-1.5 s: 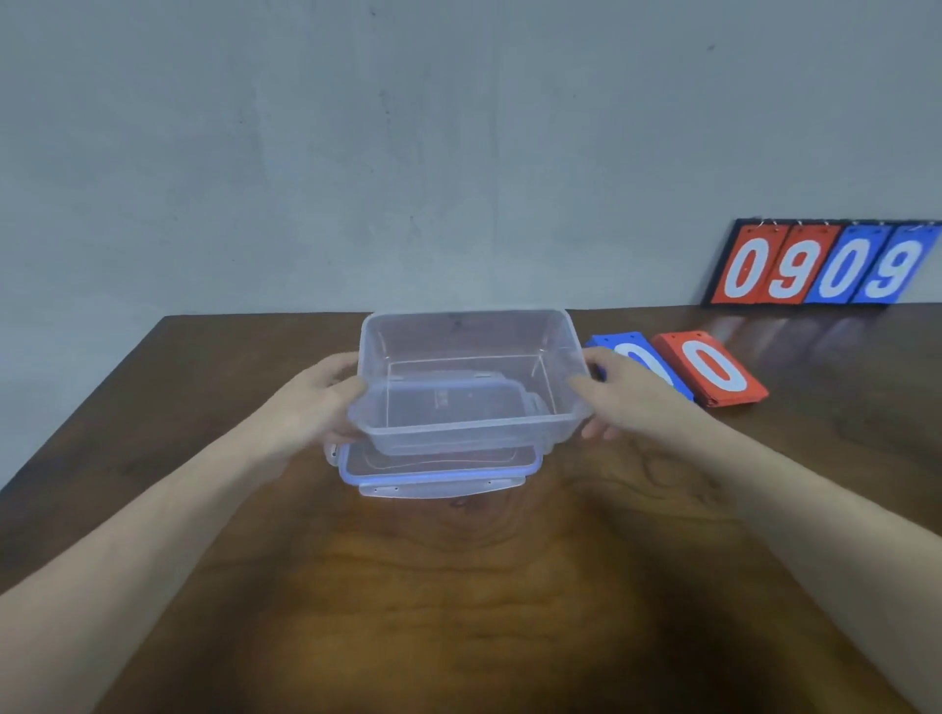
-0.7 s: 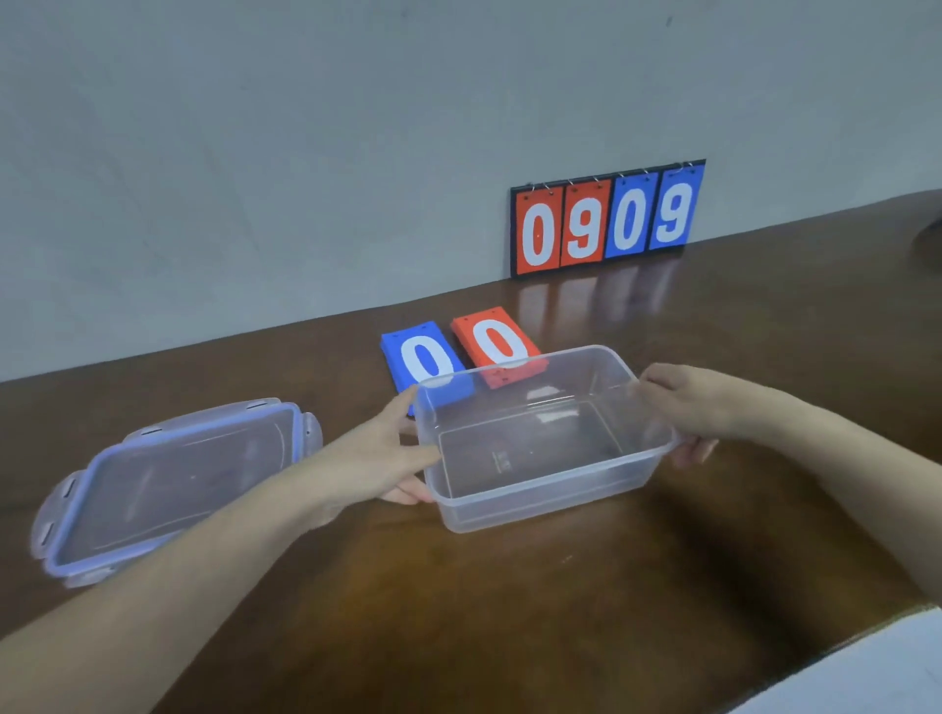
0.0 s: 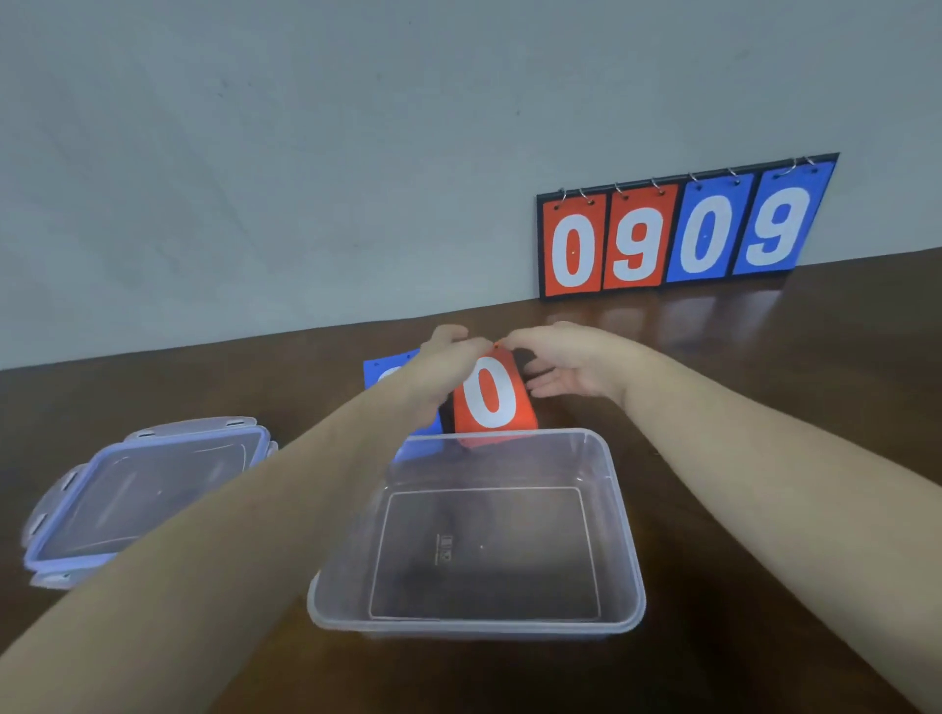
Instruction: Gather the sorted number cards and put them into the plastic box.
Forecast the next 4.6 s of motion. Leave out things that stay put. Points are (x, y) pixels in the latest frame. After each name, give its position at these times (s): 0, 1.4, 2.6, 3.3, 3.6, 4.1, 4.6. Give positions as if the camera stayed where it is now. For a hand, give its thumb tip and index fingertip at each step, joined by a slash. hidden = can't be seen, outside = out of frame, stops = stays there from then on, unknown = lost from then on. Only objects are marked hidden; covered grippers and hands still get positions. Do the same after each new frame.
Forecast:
stack of red number cards: (492, 395) (512, 386) (559, 584) (546, 589) stops
stack of blue number cards: (400, 400) (400, 400) (400, 400) (400, 400) (408, 402) (388, 380) (381, 389)
left hand: (495, 342)/(476, 341) (501, 376)/(484, 339) (550, 555)/(513, 547) (348, 369)/(344, 386) (371, 374)/(375, 384) (370, 371)/(345, 345) (367, 373)/(349, 355)
right hand: (494, 347)/(509, 348) (518, 313)/(509, 329) (563, 513)/(560, 468) (427, 385)/(447, 370) (401, 376)/(415, 380) (382, 375)/(385, 357) (360, 332)/(373, 351)

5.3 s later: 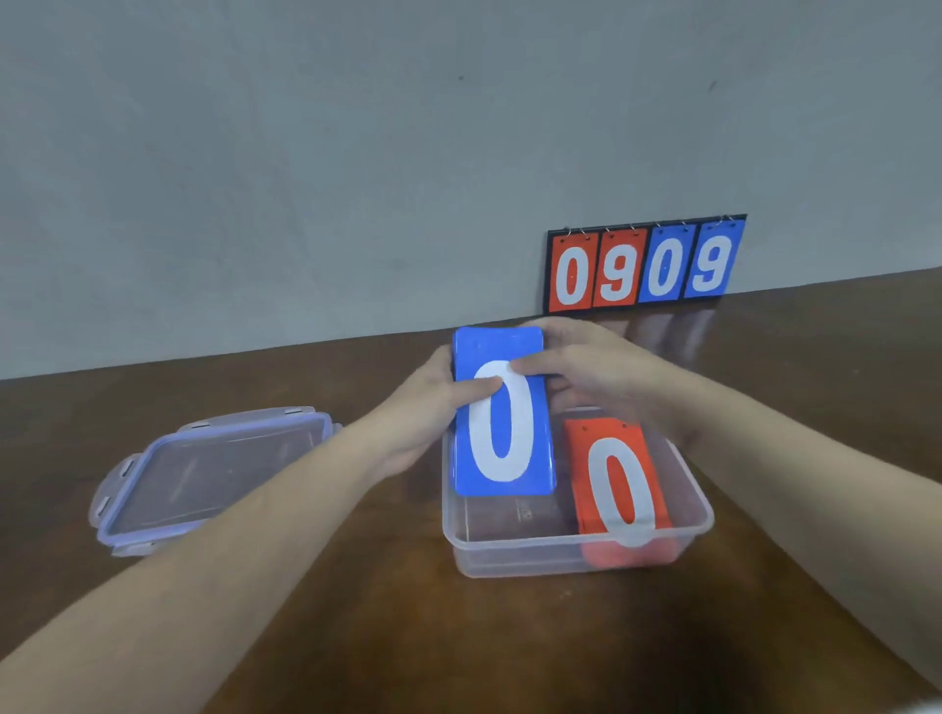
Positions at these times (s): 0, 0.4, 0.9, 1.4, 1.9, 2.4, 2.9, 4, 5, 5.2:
clear plastic box: (571, 496) (571, 496) (571, 496) (571, 496) (571, 496) (571, 496) (571, 496) (688, 418) (709, 428) (702, 430)
clear lid with blue rim: (210, 476) (210, 476) (210, 476) (210, 476) (221, 464) (363, 341) (508, 378) (653, 386) (650, 399) (648, 402)
stack of red number cards: (618, 487) (618, 487) (618, 487) (618, 487) (618, 487) (618, 487) (618, 487) (753, 404) (809, 415) (809, 415)
stack of blue number cards: (500, 412) (517, 496) (507, 501) (510, 504) (510, 504) (510, 504) (510, 504) (642, 420) (697, 436) (697, 436)
left hand: (502, 376)/(492, 351) (476, 422)/(475, 404) (472, 419)/(479, 413) (347, 459)/(331, 438) (272, 490)/(274, 491) (276, 348)/(249, 326) (368, 375)/(371, 385) (600, 390)/(602, 369) (617, 394)/(619, 422) (611, 400)/(582, 401)
right hand: (511, 367)/(505, 350) (517, 451)/(526, 430) (504, 483)/(517, 435) (408, 409)/(411, 402) (335, 483)/(302, 444) (448, 327)/(453, 328) (613, 329)/(601, 338) (748, 353)/(726, 354) (760, 338)/(745, 343) (760, 343)/(752, 353)

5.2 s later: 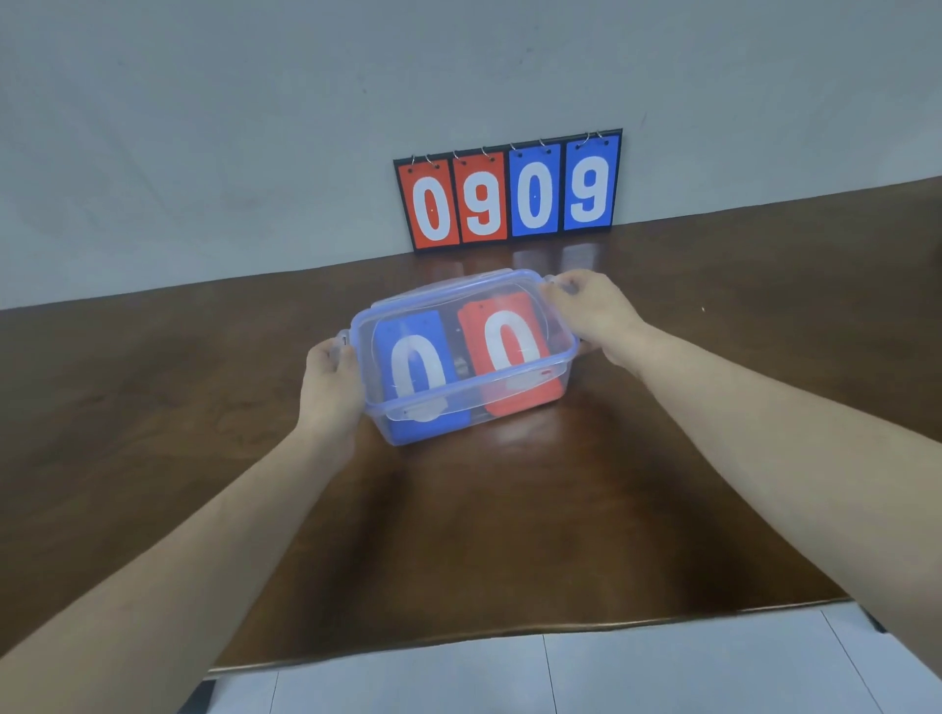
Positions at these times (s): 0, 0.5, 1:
left hand: (354, 337)/(350, 339) (364, 338)/(357, 383) (365, 331)/(380, 283)
right hand: (540, 278)/(545, 289) (558, 289)/(578, 324) (567, 294)/(577, 306)

